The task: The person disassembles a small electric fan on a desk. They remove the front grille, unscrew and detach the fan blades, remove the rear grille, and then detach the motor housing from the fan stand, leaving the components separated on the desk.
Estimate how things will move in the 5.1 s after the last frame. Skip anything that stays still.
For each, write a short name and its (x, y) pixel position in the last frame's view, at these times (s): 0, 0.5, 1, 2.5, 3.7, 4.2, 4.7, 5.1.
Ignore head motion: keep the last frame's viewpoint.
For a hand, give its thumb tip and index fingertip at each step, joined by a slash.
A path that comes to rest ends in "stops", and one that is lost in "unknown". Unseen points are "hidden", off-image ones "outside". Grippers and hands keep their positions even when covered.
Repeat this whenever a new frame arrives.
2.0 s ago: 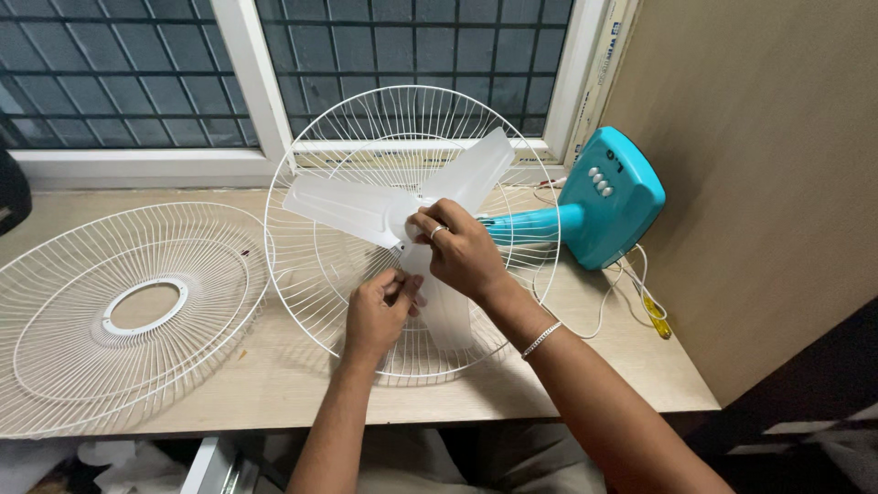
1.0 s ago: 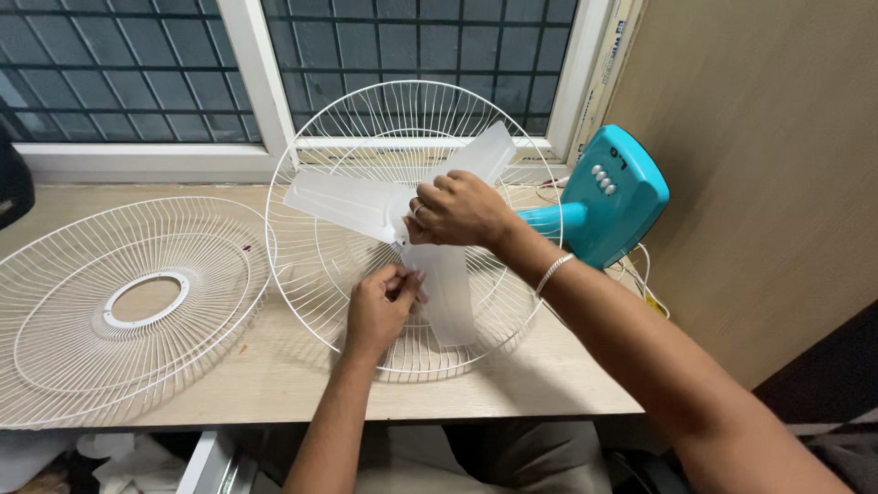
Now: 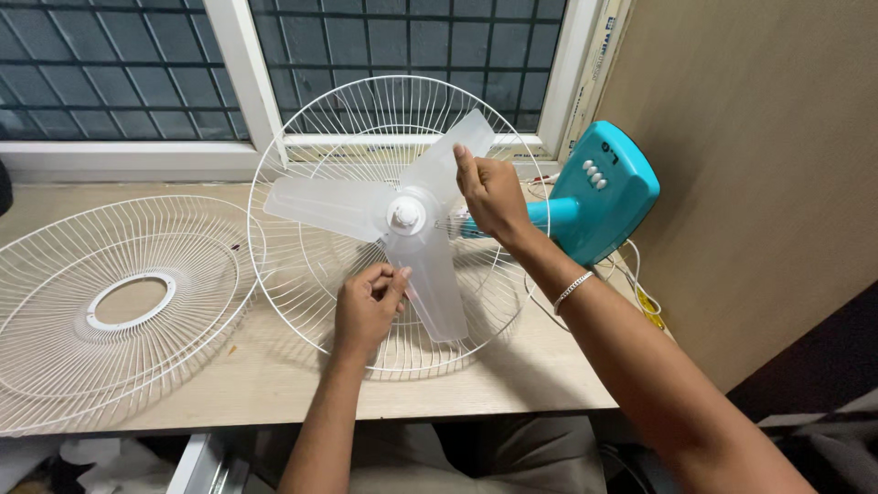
left hand: (410, 273)/(407, 287) (411, 272)/(411, 286) (412, 276)/(413, 283) (363, 247)/(383, 259) stops
right hand: (456, 148)/(469, 196) (429, 154)/(444, 199) (432, 154)/(444, 200) (402, 194)/(426, 220) (396, 214)/(428, 206) (405, 200)/(432, 217) (396, 201)/(429, 219) (418, 226)/(400, 214)

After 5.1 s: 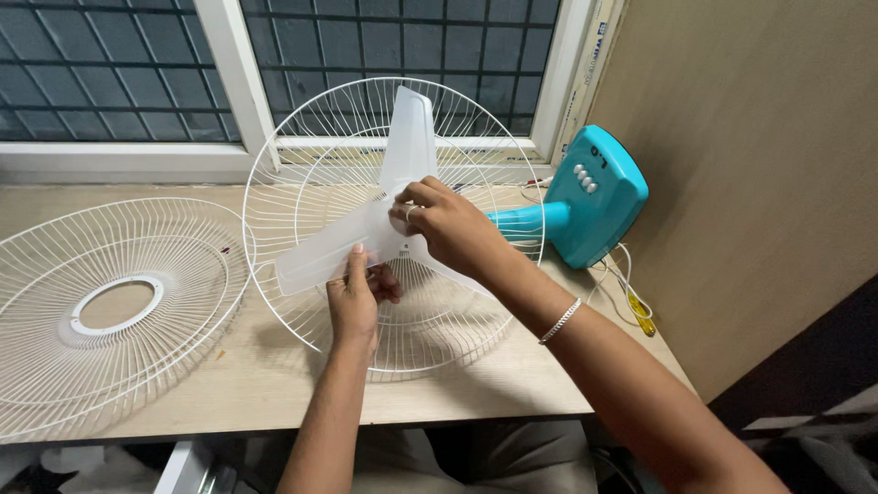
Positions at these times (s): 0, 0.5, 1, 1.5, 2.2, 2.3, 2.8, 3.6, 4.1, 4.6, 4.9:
left hand: (357, 247)/(378, 258) (359, 247)/(380, 258) (360, 251)/(380, 261) (361, 250)/(381, 263) (363, 251)/(385, 264) (363, 251)/(384, 266) (369, 256)/(396, 273) (374, 260)/(406, 274) stops
right hand: (410, 225)/(391, 213) (417, 225)/(398, 207) (385, 210)/(416, 218) (412, 225)/(396, 197) (395, 229)/(419, 206) (408, 228)/(411, 194) (402, 224)/(410, 201) (403, 221)/(398, 200) (398, 224)/(415, 207) (416, 227)/(391, 203) (393, 228)/(406, 198)

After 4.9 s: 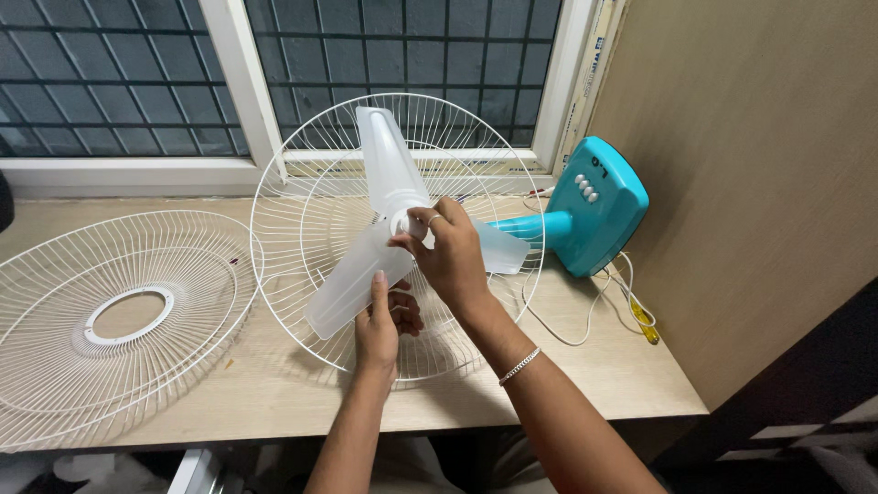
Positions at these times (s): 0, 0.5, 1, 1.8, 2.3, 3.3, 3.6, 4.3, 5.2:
round white blade cap: (403, 224) (405, 225) (402, 228) (401, 226) (402, 226) (398, 227) (398, 227) (398, 226) (463, 256)
right hand: (396, 241)/(409, 212) (403, 239)/(408, 202) (407, 239)/(398, 207) (402, 246)/(416, 196) (413, 255)/(412, 218) (427, 248)/(423, 214) (408, 256)/(399, 220) (406, 245)/(416, 201) (466, 265)/(470, 236)

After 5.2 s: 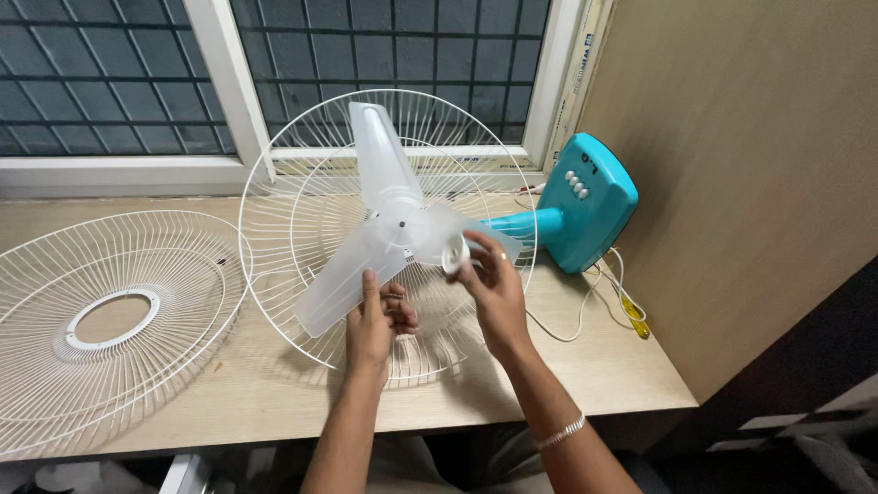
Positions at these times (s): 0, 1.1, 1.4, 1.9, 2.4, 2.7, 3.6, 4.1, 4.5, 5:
round white blade cap: (456, 254) (428, 326) (358, 334) (206, 401) (203, 358) (204, 362) (159, 366) (169, 365) stops
white wire front grille with open center ring: (112, 320) (112, 320) (112, 320) (100, 315) (125, 260) (99, 271) (112, 272) stops
left hand: (366, 274)/(402, 294) (445, 343)/(425, 311) (363, 357)/(344, 323) (114, 411)/(87, 404) (113, 338)/(98, 335) (96, 361)/(46, 348) (137, 379)/(123, 366) (335, 306)/(327, 297) (371, 246)/(364, 235) (382, 267)/(366, 249)
right hand: (459, 263)/(463, 235) (439, 343)/(446, 310) (365, 359)/(365, 328) (224, 443)/(214, 383) (204, 398)/(214, 342) (203, 399)/(215, 344) (273, 420)/(239, 358) (402, 329)/(390, 318) (489, 270)/(515, 245) (448, 283)/(461, 267)

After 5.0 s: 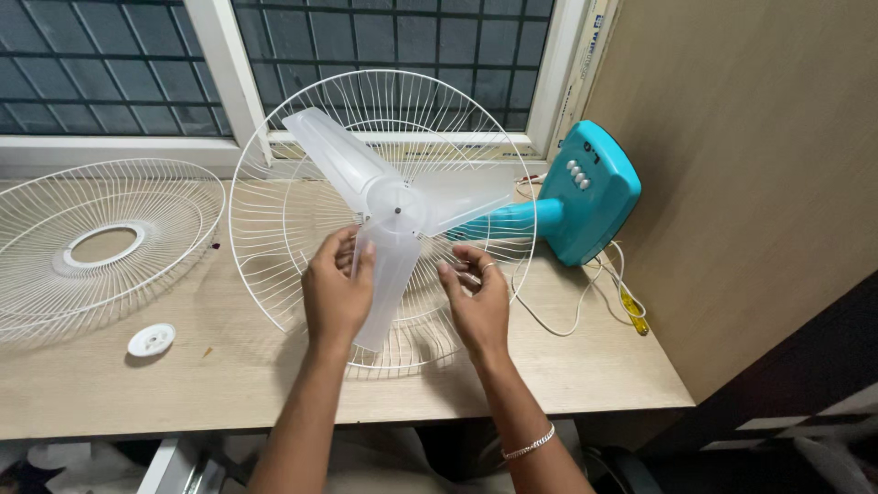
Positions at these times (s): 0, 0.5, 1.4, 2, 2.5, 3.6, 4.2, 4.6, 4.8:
translucent three-blade fan propeller: (398, 211) (395, 211) (399, 214) (400, 212) (403, 213) (400, 213) (375, 205) (266, 194) (253, 191)
left hand: (371, 250)/(355, 231) (382, 262)/(361, 242) (364, 238)/(379, 239) (367, 229)/(388, 229) (409, 211)/(403, 214) (400, 217)/(405, 210) (399, 294)/(403, 285) (327, 300)/(331, 290) (312, 303)/(313, 286)
right hand: (439, 268)/(453, 252) (427, 284)/(438, 262) (443, 288)/(449, 267) (442, 299)/(438, 278) (442, 300)/(438, 276) (440, 304)/(440, 281) (418, 303)/(418, 279) (357, 320)/(361, 295) (346, 327)/(347, 310)

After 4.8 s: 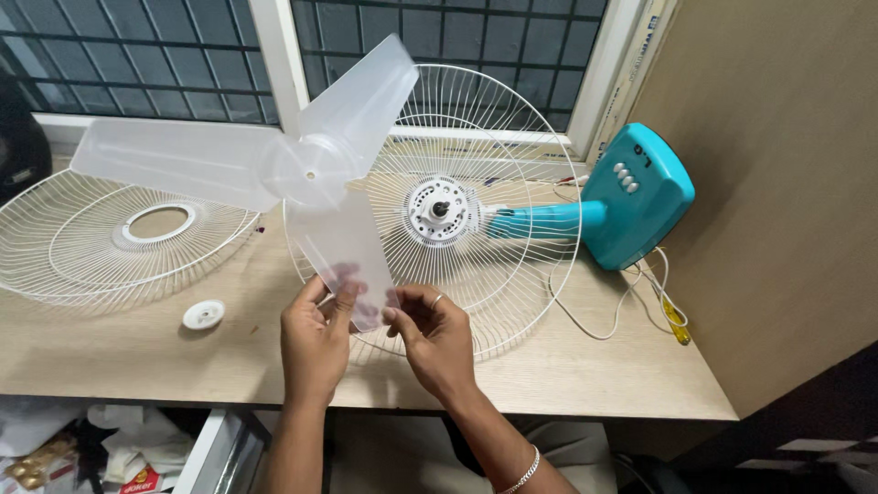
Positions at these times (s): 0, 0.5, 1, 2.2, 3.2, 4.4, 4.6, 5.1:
translucent three-blade fan propeller: (311, 173) (264, 171) (140, 177) (145, 223) (172, 226) stops
teal fan with white rear grille: (438, 211) (438, 211) (438, 211) (438, 211) (438, 211) (454, 221) stops
left hand: (359, 284)/(358, 269) (335, 303)/(309, 257) (239, 289)/(200, 257) (159, 264)/(148, 262) (432, 247)/(414, 233) (459, 193)/(443, 197) (457, 199)/(449, 194) (438, 224)/(447, 192)
right hand: (387, 311)/(388, 294) (355, 297)/(356, 278) (277, 298)/(276, 268) (242, 320)/(242, 276) (451, 260)/(457, 236) (469, 216)/(468, 196) (463, 222)/(460, 198) (460, 226)/(459, 201)

